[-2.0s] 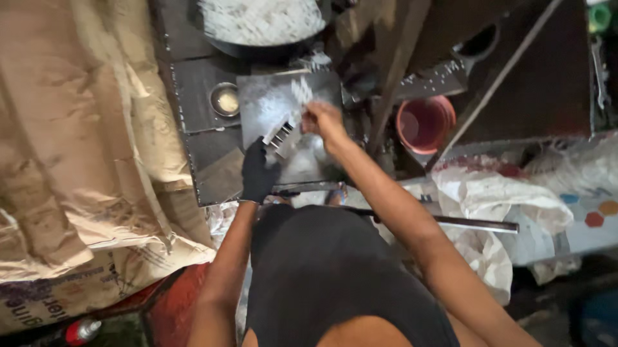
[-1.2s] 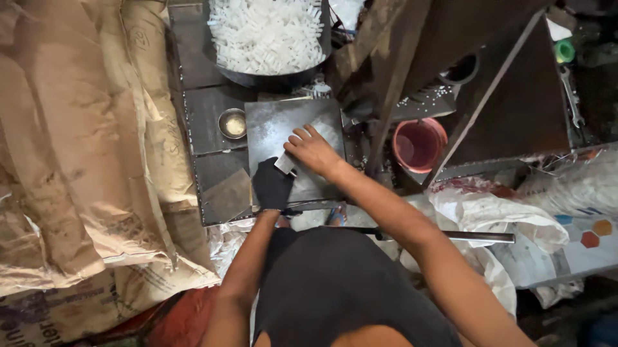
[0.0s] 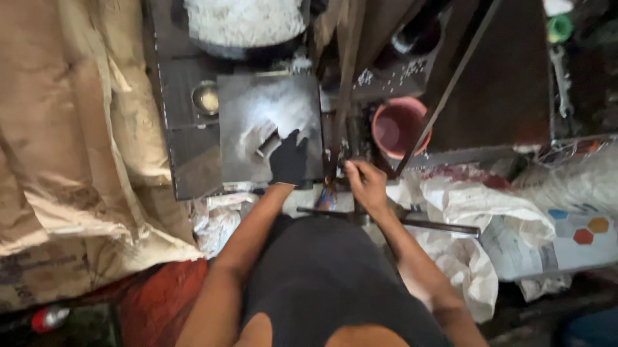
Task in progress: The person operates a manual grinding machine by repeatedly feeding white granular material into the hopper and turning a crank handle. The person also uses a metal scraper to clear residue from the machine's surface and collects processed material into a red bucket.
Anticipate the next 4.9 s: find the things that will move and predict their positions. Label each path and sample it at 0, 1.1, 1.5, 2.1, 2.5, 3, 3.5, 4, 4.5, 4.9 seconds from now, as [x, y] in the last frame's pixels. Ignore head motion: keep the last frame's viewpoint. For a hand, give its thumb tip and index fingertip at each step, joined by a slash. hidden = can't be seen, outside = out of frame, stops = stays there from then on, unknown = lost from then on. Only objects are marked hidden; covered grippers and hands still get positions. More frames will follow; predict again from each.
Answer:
small steel mold block: [265, 141] [280, 129] [322, 97] [330, 94] [344, 92] [343, 102] stops
steel T-bar crank handle: [367, 218] [367, 218] [367, 218] [367, 218] [367, 218] [373, 215] [363, 223] [370, 224] [381, 221] [384, 217]
left hand: [304, 144]/[297, 129] [282, 148]/[267, 124] [319, 115]/[311, 88] [339, 103]/[329, 89] [343, 104]/[340, 89] [288, 159]/[289, 155] [308, 202]/[315, 198] [305, 237]/[297, 231] [328, 212]/[325, 200] [370, 150]/[373, 151]
right hand: [348, 165]/[348, 163] [335, 167]/[333, 161] [371, 149]/[375, 146] [366, 149]/[370, 152] [371, 147]/[374, 149] [405, 211]/[410, 205] [344, 209]/[338, 215] [484, 203]/[465, 202] [488, 189]/[463, 197] [583, 165]/[602, 161]

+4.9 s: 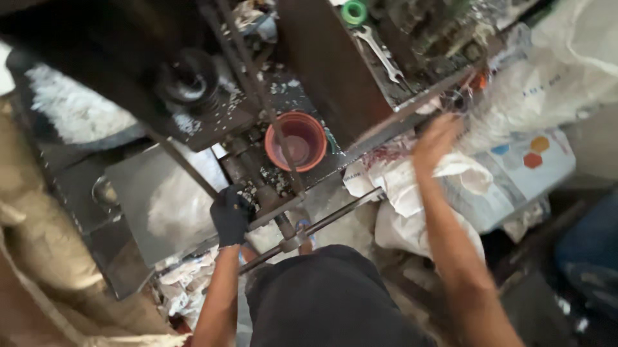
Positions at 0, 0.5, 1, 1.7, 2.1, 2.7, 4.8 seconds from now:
green metal lever: hidden outside outside outside [471, 8] outside hidden
left hand: [234, 188]/[242, 187] [232, 186]/[238, 186] [233, 187]/[240, 186] [233, 189]/[241, 187] [234, 188]/[240, 185] [230, 184]/[234, 183] [231, 281]/[218, 280]
right hand: [438, 123]/[453, 113] outside outside outside outside outside unknown

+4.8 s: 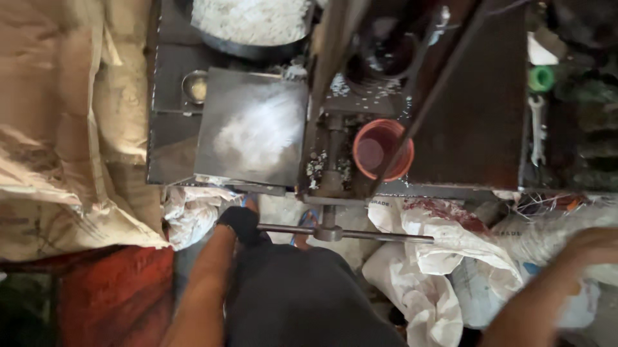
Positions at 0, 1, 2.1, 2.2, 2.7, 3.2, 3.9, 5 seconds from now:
small steel mold block: [320, 111] [320, 111] hidden hidden [277, 119] [247, 119] [250, 128] [250, 128]
left hand: [259, 232]/[248, 222] [273, 192]/[279, 189] [334, 121]/[328, 103] [332, 118]/[326, 99] [273, 127]/[263, 103] [224, 131]/[224, 126] [222, 135]/[228, 136] [281, 144]/[278, 132]

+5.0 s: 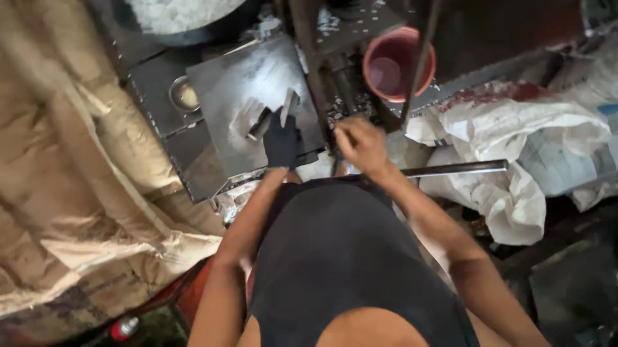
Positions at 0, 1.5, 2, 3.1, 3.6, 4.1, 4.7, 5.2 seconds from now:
small steel mold block: [255, 120] [278, 123] [296, 121] [281, 127] [284, 125] [261, 115] stops
white molded plastic piece: hidden hidden hidden hidden hidden hidden [272, 125] [291, 130]
left hand: [292, 119]/[282, 108] [264, 106]/[274, 102] [306, 139]/[296, 95] [292, 136]/[283, 98] [285, 148]/[277, 103] [244, 100]/[245, 96] [238, 104]/[234, 96] [229, 107]/[234, 104]
right hand: [336, 133]/[337, 127] [367, 109]/[369, 105] [372, 111]/[374, 106] [366, 111]/[368, 106] [363, 117]/[365, 110] [271, 125]/[274, 125] [281, 131]/[280, 133] [300, 136]/[298, 139]

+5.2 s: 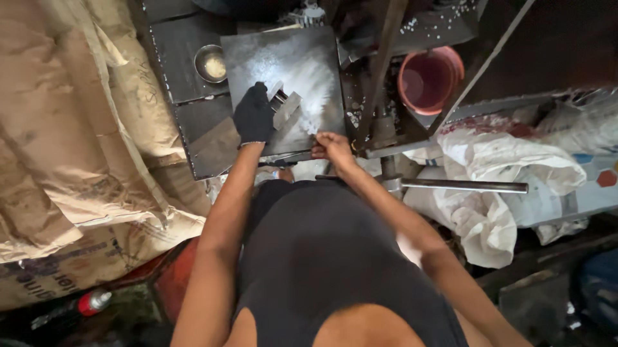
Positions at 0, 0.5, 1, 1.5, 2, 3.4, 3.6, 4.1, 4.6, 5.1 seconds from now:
small steel mold block: [282, 105] [282, 103] [277, 114] [273, 108] [281, 115] [285, 101] [290, 93] [344, 38] [344, 38] [342, 48]
white molded plastic piece: [309, 126] [250, 3] hidden hidden hidden hidden hidden hidden hidden hidden
left hand: [258, 91]/[261, 90] [282, 139]/[252, 105] [281, 123]/[257, 109] [280, 129]/[269, 132] [347, 66]/[344, 51] [294, 120]/[266, 96] [297, 115]/[274, 87] [345, 61]/[329, 26] [357, 49]/[344, 33] [341, 55]/[337, 48]
right hand: [318, 134]/[314, 136] [270, 26]/[267, 15] [281, 100]/[269, 94] [298, 129]/[291, 116] [399, 119]/[402, 130] [310, 111]/[308, 106] [363, 125]/[359, 125] [390, 104]/[393, 112] [388, 104]/[392, 118] [392, 107]/[394, 115]

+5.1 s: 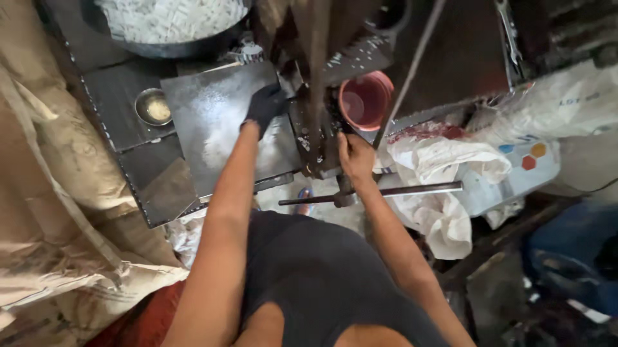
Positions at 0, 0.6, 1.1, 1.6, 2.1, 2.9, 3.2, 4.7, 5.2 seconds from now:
small steel mold block: [287, 85] [312, 89] stops
steel T-bar crank handle: [345, 198] [347, 194] [357, 197] [345, 205] [379, 196] stops
left hand: [287, 91]/[282, 85] [270, 162]/[269, 156] [294, 234]/[291, 230] [292, 236]/[277, 235] [330, 143]/[326, 140] [335, 132]/[339, 140] [338, 134]/[342, 140] [332, 134]/[337, 139] [323, 146]/[311, 138]
right hand: [341, 136]/[344, 143] [362, 178]/[359, 184] [444, 178]/[425, 175] [442, 158]/[429, 165] [464, 134]/[462, 134] outside outside outside unknown

